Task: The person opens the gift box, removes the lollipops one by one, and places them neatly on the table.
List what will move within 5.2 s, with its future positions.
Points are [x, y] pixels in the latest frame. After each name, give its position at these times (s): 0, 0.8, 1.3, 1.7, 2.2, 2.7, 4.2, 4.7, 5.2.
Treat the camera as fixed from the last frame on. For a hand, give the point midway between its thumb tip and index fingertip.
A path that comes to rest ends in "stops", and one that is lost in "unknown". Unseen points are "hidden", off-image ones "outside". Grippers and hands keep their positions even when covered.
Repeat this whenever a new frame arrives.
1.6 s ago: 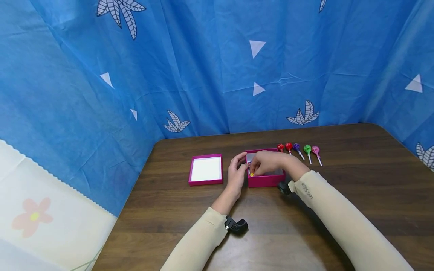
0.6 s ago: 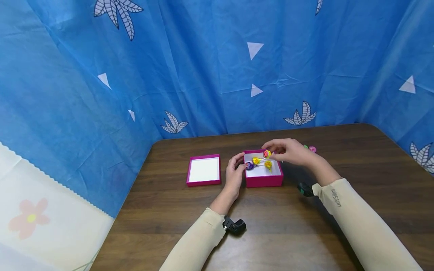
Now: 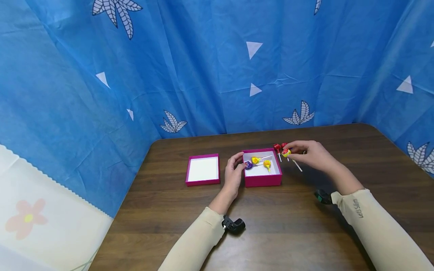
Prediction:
yellow lollipop: [287, 154] [311, 162] [315, 169] [317, 170] stops
right hand: [288, 153] [311, 162] [314, 167] [317, 169] [317, 169] [319, 166] [293, 152] [272, 153] [258, 157]

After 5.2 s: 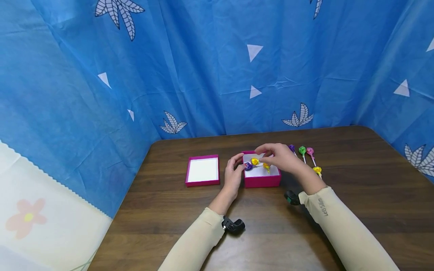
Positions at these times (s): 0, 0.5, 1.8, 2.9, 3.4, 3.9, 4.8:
purple lollipop: [248, 166] [248, 166] [248, 167] [251, 158] [259, 150] [274, 150] [298, 158]
right hand: [258, 158] [252, 163] [246, 167] [249, 158] [258, 151] [276, 149] [300, 157]

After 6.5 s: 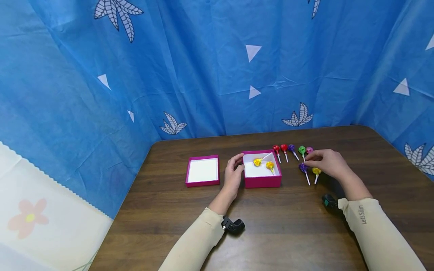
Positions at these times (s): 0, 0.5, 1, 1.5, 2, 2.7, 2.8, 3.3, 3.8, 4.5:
right hand: [307, 163] [315, 170] [314, 169] [310, 157] [293, 148] [260, 155] [259, 156] [259, 157] [256, 159] [250, 169]

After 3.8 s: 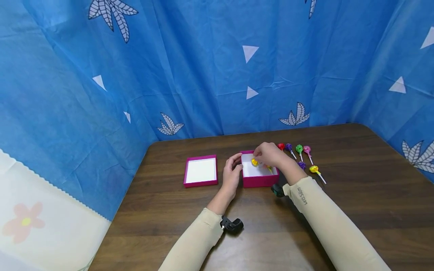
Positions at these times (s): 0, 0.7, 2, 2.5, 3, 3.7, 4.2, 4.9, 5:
yellow lollipop: [255, 162] [250, 168] [250, 156] [258, 148] [274, 146] [285, 154] [289, 162] [289, 164] [289, 165]
right hand: [254, 160] [248, 169] [248, 157] [257, 147] [274, 145] [286, 153] [289, 160] stops

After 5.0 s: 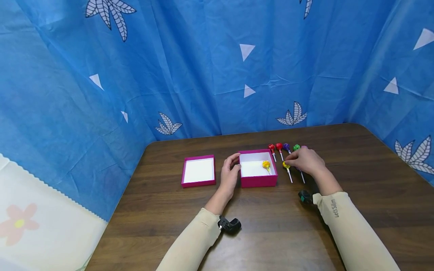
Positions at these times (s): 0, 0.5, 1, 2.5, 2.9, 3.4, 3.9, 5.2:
yellow lollipop: [266, 165] [266, 165] [266, 165] [266, 165] [266, 165] [266, 167] [266, 167] [291, 152]
right hand: [286, 163] [287, 162] [285, 157] [264, 162] [264, 163] [265, 170] [264, 169] [292, 151]

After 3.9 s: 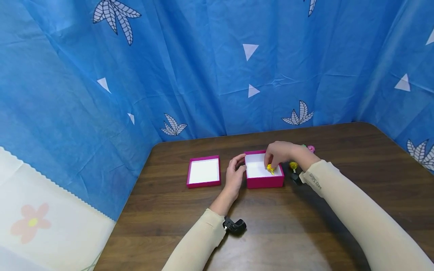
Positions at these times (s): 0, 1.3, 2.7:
yellow lollipop: [271, 168] [296, 152] [326, 166]
right hand: [269, 169] [297, 151] [327, 164]

